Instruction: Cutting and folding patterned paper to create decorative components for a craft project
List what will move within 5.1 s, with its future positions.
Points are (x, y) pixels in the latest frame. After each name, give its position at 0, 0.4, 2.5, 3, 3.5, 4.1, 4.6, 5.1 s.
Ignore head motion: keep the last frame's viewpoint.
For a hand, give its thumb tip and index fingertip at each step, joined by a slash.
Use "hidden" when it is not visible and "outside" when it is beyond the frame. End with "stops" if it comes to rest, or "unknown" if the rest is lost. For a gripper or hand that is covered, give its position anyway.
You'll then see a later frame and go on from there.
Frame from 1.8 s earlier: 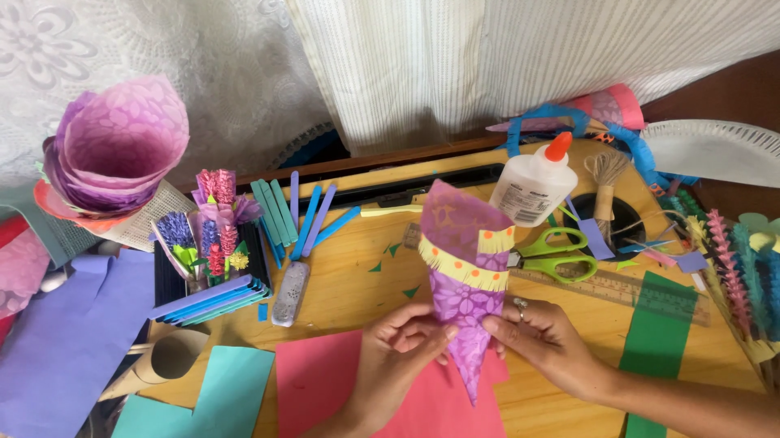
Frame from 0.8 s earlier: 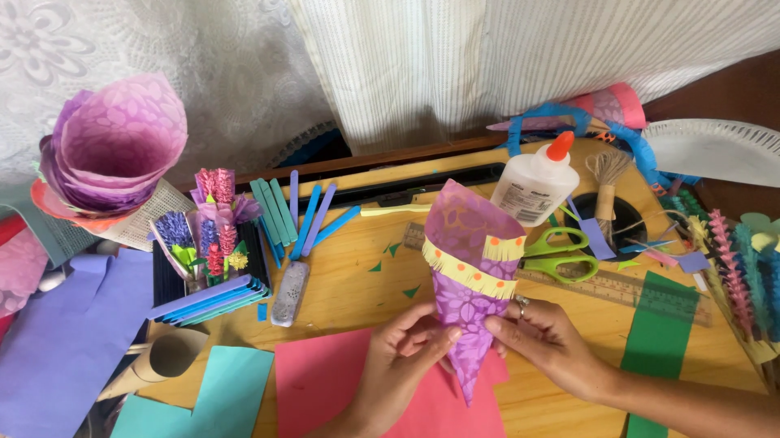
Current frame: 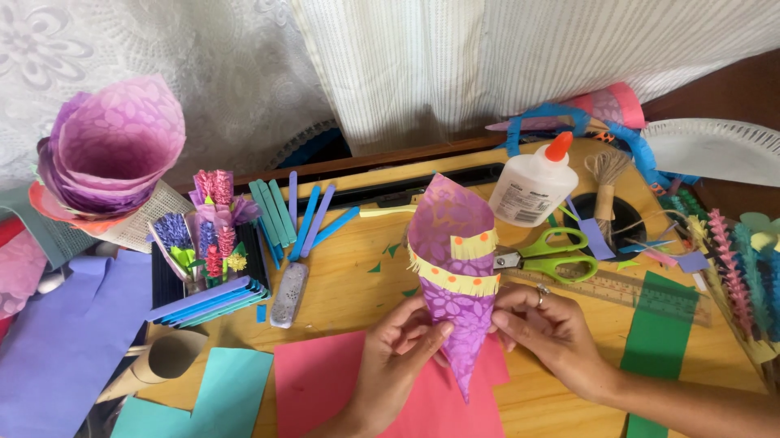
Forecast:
purple paper cone with yellow fringe: (457, 277) (460, 279) (679, 162) (675, 164) (667, 168) stops
light pink floral patterned paper: (17, 273) (17, 273) outside (33, 345) outside (414, 373) outside outside
left hand: (450, 329)/(452, 302) (456, 336)/(455, 305) outside unknown
right hand: (499, 318)/(493, 323) (496, 320)/(495, 325) (692, 218)/(697, 215) unknown

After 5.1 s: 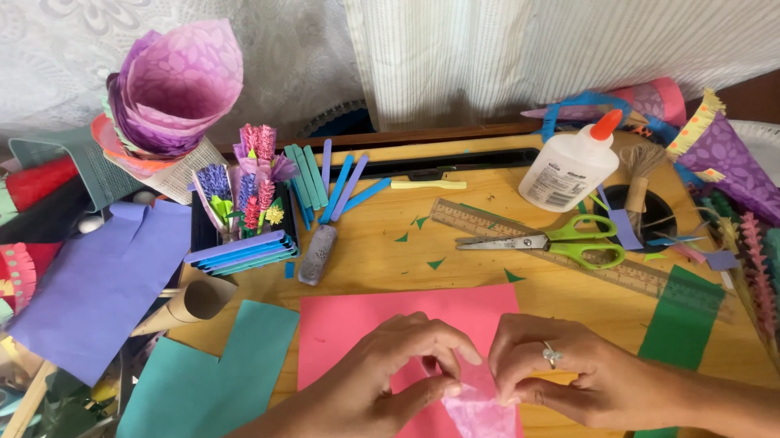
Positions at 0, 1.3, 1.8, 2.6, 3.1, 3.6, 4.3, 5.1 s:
light pink floral patterned paper: (478, 411) (478, 417) (466, 414) (497, 429) (480, 424) (467, 433) (494, 429) (508, 410)
left hand: (461, 383)/(475, 365) (484, 413)/(503, 350) (480, 435)/(493, 346) (470, 433)/(499, 414) (449, 431)/(479, 402) (480, 421)/(510, 393) (511, 420)/(520, 378) (452, 432)/(456, 424)
right hand: (506, 385)/(506, 401) (524, 433)/(488, 421) outside/(503, 425) outside outside outside (526, 426)/(550, 437) (554, 406)/(601, 409)

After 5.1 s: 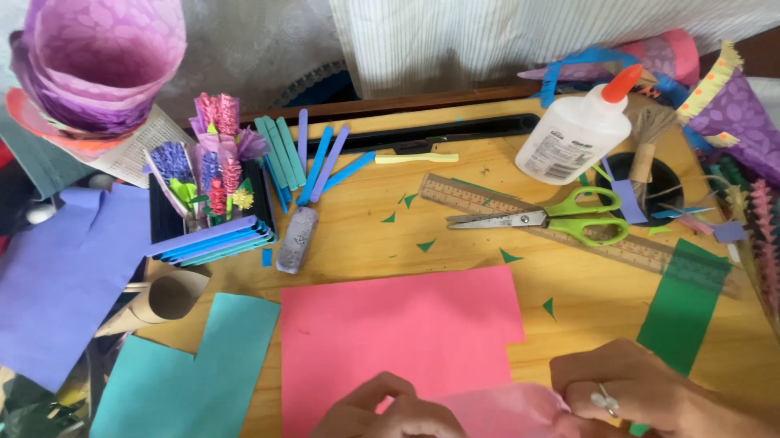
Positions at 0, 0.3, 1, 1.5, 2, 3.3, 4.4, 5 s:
light pink floral patterned paper: (506, 411) (506, 402) (474, 390) (464, 361) (466, 381) (427, 351) (426, 340) (442, 333)
coral pink construction paper sheet: (399, 355) (399, 355) (399, 355) (399, 355) (399, 355) (399, 355) (409, 361) (415, 362)
left hand: (445, 433)/(449, 425) (465, 430)/(482, 397) (484, 397)/(495, 376) (461, 406)/(463, 412) (481, 394)/(468, 387) (423, 409)/(455, 389) (441, 387)/(454, 375) (454, 403)/(479, 340)
right hand: (558, 410)/(609, 409) (553, 389)/(560, 415) (504, 399)/(538, 404) (523, 370)/(563, 385) (515, 382)/(563, 381) (521, 368)/(537, 375) (480, 404)/(470, 395) (613, 237)/(590, 201)

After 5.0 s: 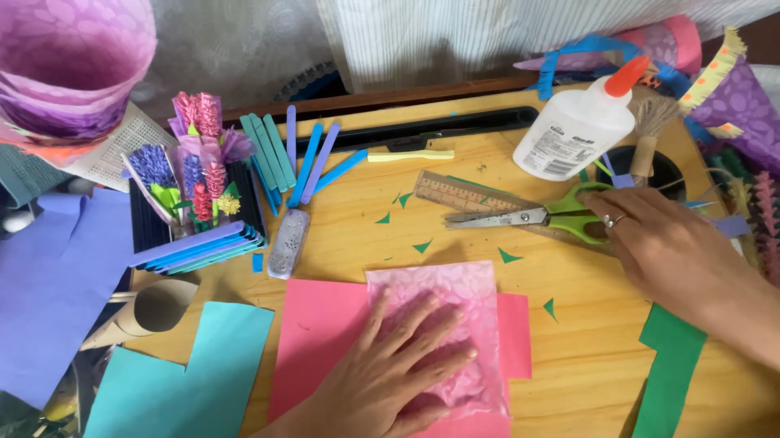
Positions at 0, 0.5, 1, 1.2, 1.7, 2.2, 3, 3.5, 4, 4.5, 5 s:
light pink floral patterned paper: (439, 338) (421, 362) (478, 331) (477, 303) (498, 229) (478, 209) (440, 266) (362, 161) (399, 200) (399, 196) (385, 189)
green-handled scissors: (548, 215) (556, 224) (556, 296) (561, 283) (728, 175) (754, 166) (663, 217) (580, 360) (567, 345) (578, 341) (568, 330)
left hand: (452, 410)/(477, 345) (386, 384)/(372, 350) (447, 344)/(465, 337) (438, 323)/(504, 292) (457, 313)/(469, 271) (431, 321)/(453, 266) (432, 321)/(450, 299) (413, 281)/(358, 155) (433, 309)/(380, 187) (433, 300)/(372, 182) (432, 302)/(359, 180)
right hand: (613, 234)/(589, 197) (604, 240)/(597, 217) (579, 417)/(509, 280) (512, 325)/(531, 287) (564, 216)/(593, 248) (599, 227)/(590, 170) (563, 272)/(572, 305) (617, 368)/(565, 383) (606, 389)/(535, 404) (622, 429)/(509, 356) (616, 406)/(511, 346)

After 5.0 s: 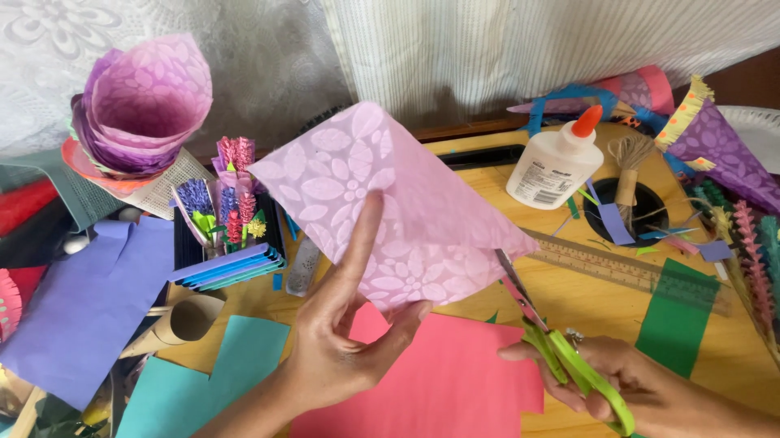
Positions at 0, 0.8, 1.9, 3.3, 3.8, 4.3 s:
light pink floral patterned paper: (384, 209) (391, 221) (402, 246) (421, 256) (435, 262) (432, 259)
green-handled scissors: (542, 331) (541, 339) (527, 352) (526, 345) (528, 346) (523, 335)
left hand: (423, 303)/(363, 202) (427, 305)/(385, 218) (442, 322)/(383, 258) (452, 325)/(387, 247) (472, 333)/(407, 251) (477, 335)/(410, 252)
right hand: (585, 397)/(502, 355) (554, 395)/(508, 354) (567, 422)/(506, 375) (534, 399)/(492, 349) (557, 397)/(527, 389) (527, 375)/(553, 390)

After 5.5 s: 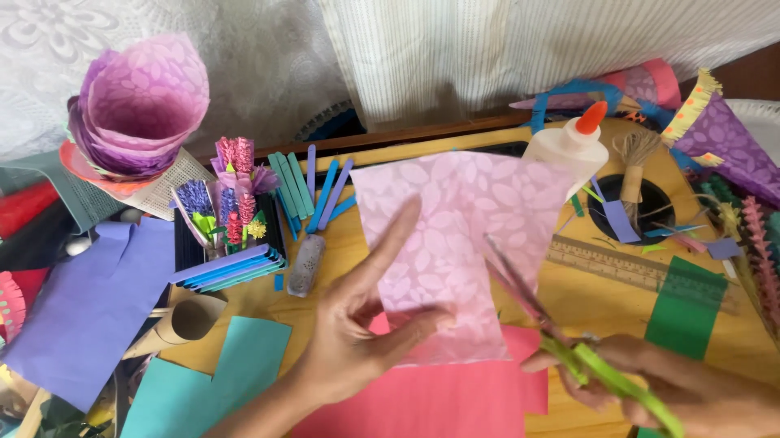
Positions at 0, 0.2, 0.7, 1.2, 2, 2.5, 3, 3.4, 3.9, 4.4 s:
light pink floral patterned paper: (453, 243) (471, 274) (460, 278) (474, 289) (439, 259) (455, 307) (457, 317) (473, 333) (471, 342) (476, 344)
green-handled scissors: (561, 341) (545, 350) (534, 340) (539, 340) (568, 341) (561, 357) (569, 359) (566, 369) (557, 370) (557, 378)
left hand: (444, 320)/(412, 213) (458, 342)/(429, 228) (476, 346)/(409, 243) (483, 353)/(420, 259) (414, 312)/(410, 213) (425, 368)/(454, 266) (416, 367)/(447, 283) (421, 370)/(452, 296) (430, 378)/(465, 302) (440, 391)/(472, 300)
right hand: (628, 408)/(539, 377) (609, 411)/(532, 385) (557, 392)/(532, 378) (581, 402)/(540, 383) (608, 357)/(547, 386) (625, 343)/(638, 376) (642, 393)/(574, 366) (620, 410)/(615, 399) (602, 402)/(608, 392) (600, 404)/(585, 406)

